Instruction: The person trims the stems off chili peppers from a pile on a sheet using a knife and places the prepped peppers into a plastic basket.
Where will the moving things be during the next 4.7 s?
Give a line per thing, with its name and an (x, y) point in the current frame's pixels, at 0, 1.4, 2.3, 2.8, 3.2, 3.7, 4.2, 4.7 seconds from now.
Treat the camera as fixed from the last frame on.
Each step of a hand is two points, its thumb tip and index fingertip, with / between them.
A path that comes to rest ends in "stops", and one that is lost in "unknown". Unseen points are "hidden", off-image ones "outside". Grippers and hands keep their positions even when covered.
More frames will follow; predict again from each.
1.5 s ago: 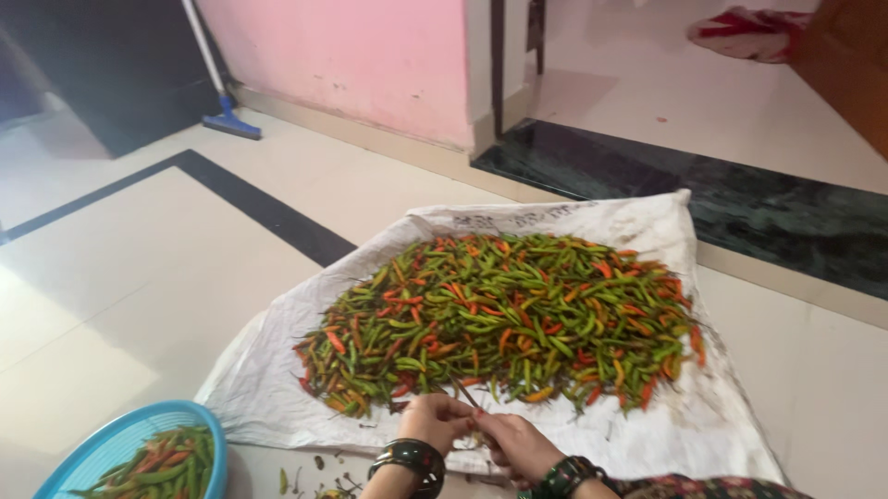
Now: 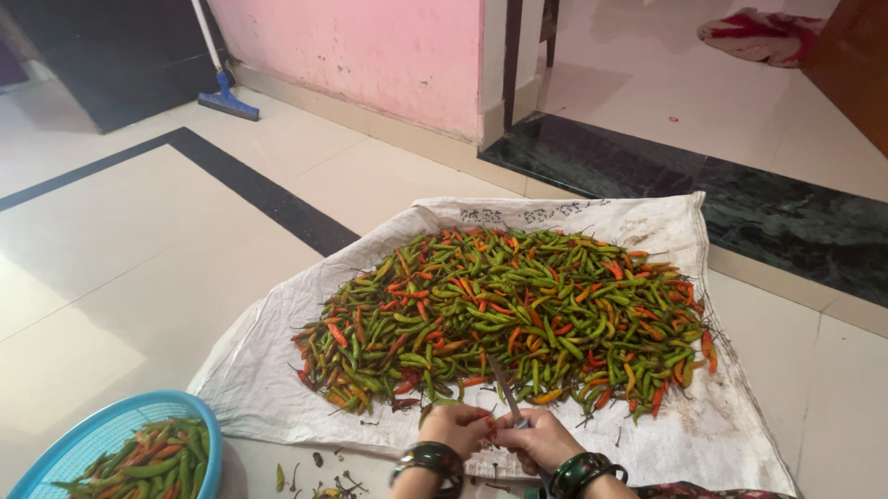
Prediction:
blue-handled knife: (509, 398) (509, 406) (512, 396) (523, 402) (502, 407) (529, 412) (532, 390) (519, 402)
red chili pepper: (483, 417) (478, 406) (474, 399) (486, 410) (493, 425) hidden hidden hidden
left hand: (487, 422)/(484, 414) (478, 414)/(474, 413) (481, 411)/(484, 410) (484, 424)/(484, 427) (486, 434)/(486, 429) (347, 389)/(352, 396) (441, 400)/(446, 395) (449, 402)/(448, 398)
right hand: (494, 434)/(498, 435) (509, 439)/(526, 433) (516, 410)/(515, 441) (516, 427)/(523, 431) (512, 411)/(527, 452) (540, 434)/(544, 427) (547, 420)/(544, 403) (527, 420)/(531, 417)

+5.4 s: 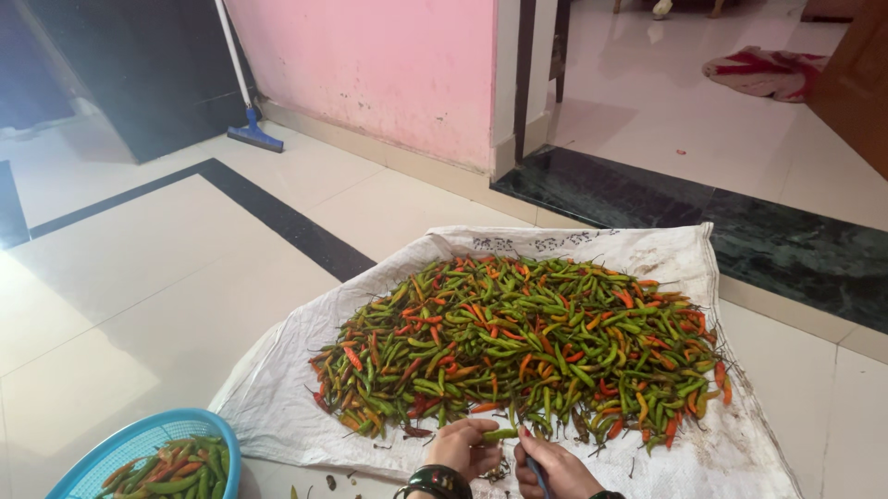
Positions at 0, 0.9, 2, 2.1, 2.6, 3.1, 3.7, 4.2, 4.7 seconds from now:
blue-handled knife: (529, 457) hidden (565, 463) (548, 448) (554, 461) (568, 467) (535, 465) (504, 485) (514, 481)
small bunch of green chilies: (499, 434) (380, 442) (455, 463) (452, 455) (454, 462) (450, 460) (455, 436) (442, 420) (425, 415)
pile of cut chili stems: (495, 473) (495, 473) (495, 473) (495, 473) (495, 473) (495, 473) (489, 464) (482, 481) outside
left hand: (477, 432)/(491, 425) (391, 449)/(392, 432) (452, 472)/(454, 467) (449, 467)/(451, 463) (449, 475)/(451, 469) (444, 470)/(449, 465) (456, 445)/(458, 439) (446, 426)/(442, 418) (428, 421)/(424, 413)
right hand: (524, 436)/(521, 457) outside/(499, 489) (560, 469)/(559, 459) (566, 464)/(563, 460) (598, 487)/(584, 476) (601, 487)/(586, 470) (571, 481)/(563, 474) outside/(518, 484) (553, 490)/(539, 490)

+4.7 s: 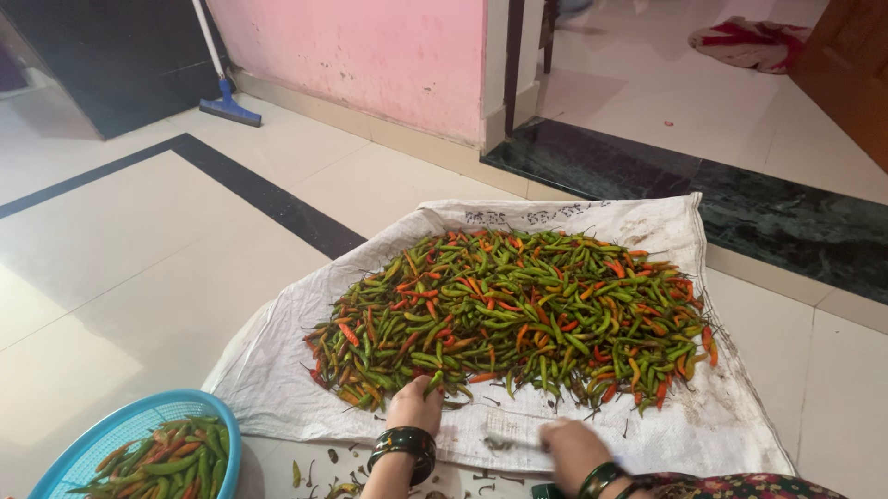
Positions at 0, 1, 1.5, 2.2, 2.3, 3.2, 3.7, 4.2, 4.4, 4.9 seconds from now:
blue-handled knife: (520, 444) (479, 442) (452, 384) (476, 396) (503, 390) (554, 421) (559, 419) (554, 427) (547, 426) (535, 438)
small bunch of green chilies: (433, 383) (410, 371) (421, 376) (438, 379) (443, 385) (475, 435) (467, 452) (456, 454) (458, 454) (466, 443)
left hand: (436, 387)/(432, 381) (414, 377)/(404, 369) (426, 376)/(422, 374) (438, 389)/(434, 382) (441, 396)/(437, 386) (471, 455)/(465, 445) (465, 462)/(463, 459) (459, 463)/(451, 457) (458, 466)/(451, 459) (465, 454)/(458, 451)
right hand: (558, 451)/(544, 452) (516, 438)/(503, 430) (466, 392)/(471, 384) (488, 408)/(495, 391) (503, 407)/(508, 386) (578, 450)/(579, 420) (578, 444)/(582, 424) (579, 451)/(579, 431) (572, 453)/(571, 436) (570, 460)/(565, 453)

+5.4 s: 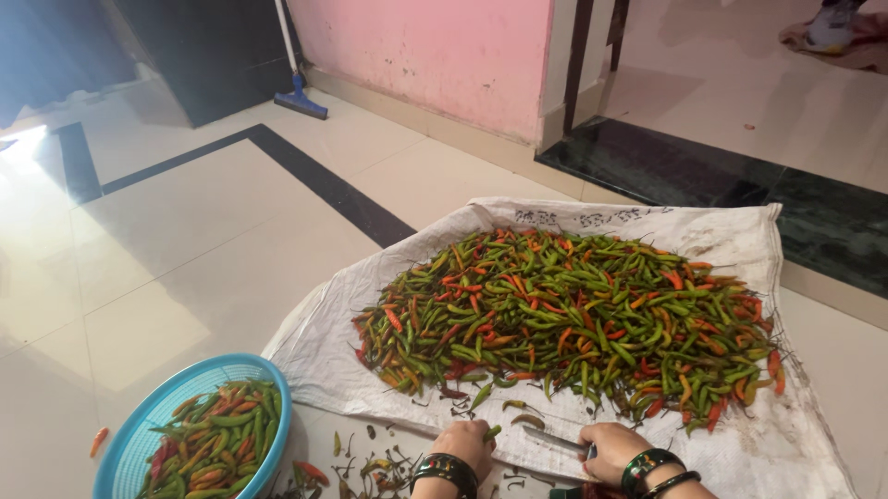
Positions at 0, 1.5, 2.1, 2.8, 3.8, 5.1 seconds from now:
blue-handled knife: (558, 441) (559, 422) (447, 420) (309, 418) (233, 451) (275, 425)
small bunch of green chilies: (493, 432) (539, 454) (389, 466) (181, 468) (213, 472) (227, 466)
left hand: (492, 440)/(485, 439) (530, 478)/(525, 449) (384, 494)/(389, 477) (184, 481)/(191, 478) (214, 484)/(211, 470) (229, 475)/(229, 470)
right hand: (589, 468)/(587, 458) (586, 448)/(579, 427) (467, 441)/(465, 414) (328, 443)/(326, 419) (261, 460)/(256, 447) (286, 435)/(278, 424)

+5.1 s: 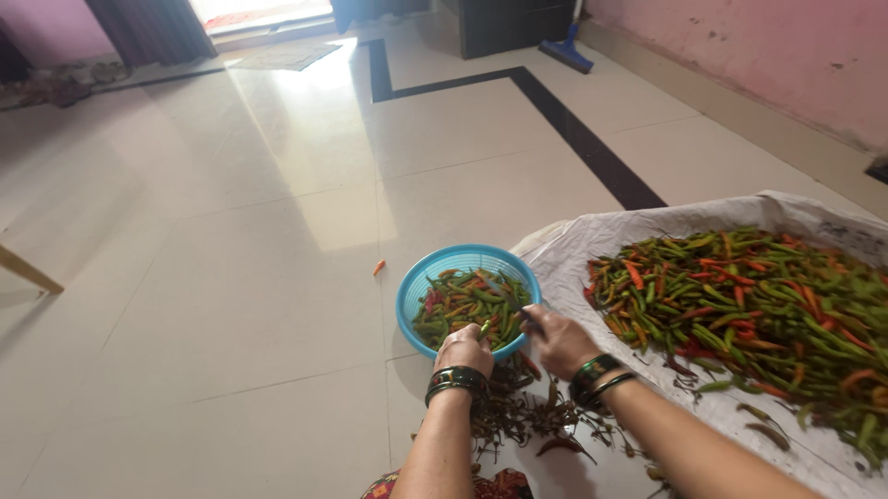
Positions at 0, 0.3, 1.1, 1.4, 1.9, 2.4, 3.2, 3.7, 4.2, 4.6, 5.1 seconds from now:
blue-handled knife: (524, 316) (688, 307) outside outside outside outside (887, 467) outside outside outside outside
small bunch of green chilies: (484, 328) (561, 345) hidden hidden outside (886, 439) (839, 450) (887, 458) (876, 435) (769, 416) (815, 453)
shriveled brown chili: (770, 435) (770, 435) (770, 435) (770, 435) (770, 435) (770, 435) (770, 435) (770, 435) (770, 435) (770, 435) (836, 482)
left hand: (487, 335)/(482, 333) (564, 352)/(560, 352) outside outside/(875, 472) outside/(875, 468) (884, 450)/(867, 431) (858, 463)/(829, 442) (882, 471)/(872, 480) (880, 447)/(886, 462) (780, 448)/(762, 417) (836, 485)/(807, 466)
right hand: (533, 328)/(525, 317) (693, 326)/(687, 298) outside outside outside outside outside outside outside outside outside

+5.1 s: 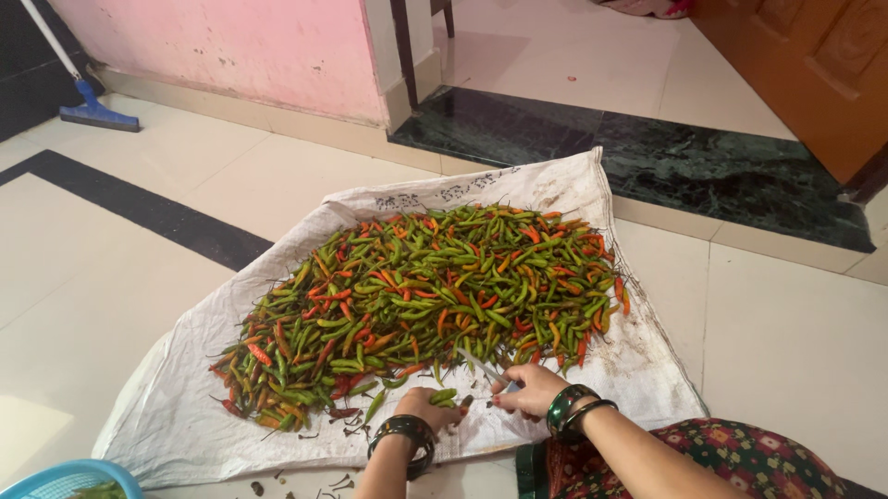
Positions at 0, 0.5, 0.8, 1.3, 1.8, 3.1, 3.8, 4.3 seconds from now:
blue-handled knife: (488, 370) (499, 372) (479, 358) (470, 361) (495, 361) (477, 367) (488, 378) (501, 375)
small bunch of green chilies: (443, 398) (439, 381) (446, 372) (465, 383) (455, 377) (463, 372) (441, 374) (304, 350)
shriveled brown chili: (463, 406) (461, 390) (469, 403) (491, 417) stops
left hand: (461, 414)/(446, 410) (463, 390)/(458, 397) (465, 386)/(472, 382) (474, 400)/(482, 400) (468, 388)/(472, 383) (476, 384)/(482, 382) (454, 386)/(456, 379) (317, 361)/(315, 354)
right hand: (494, 399)/(494, 396) (496, 395)/(500, 386) (474, 388)/(482, 394) (484, 382)/(486, 378) (500, 386)/(508, 388) (482, 376)/(495, 402) (492, 375)/(513, 408) (503, 401)/(523, 401)

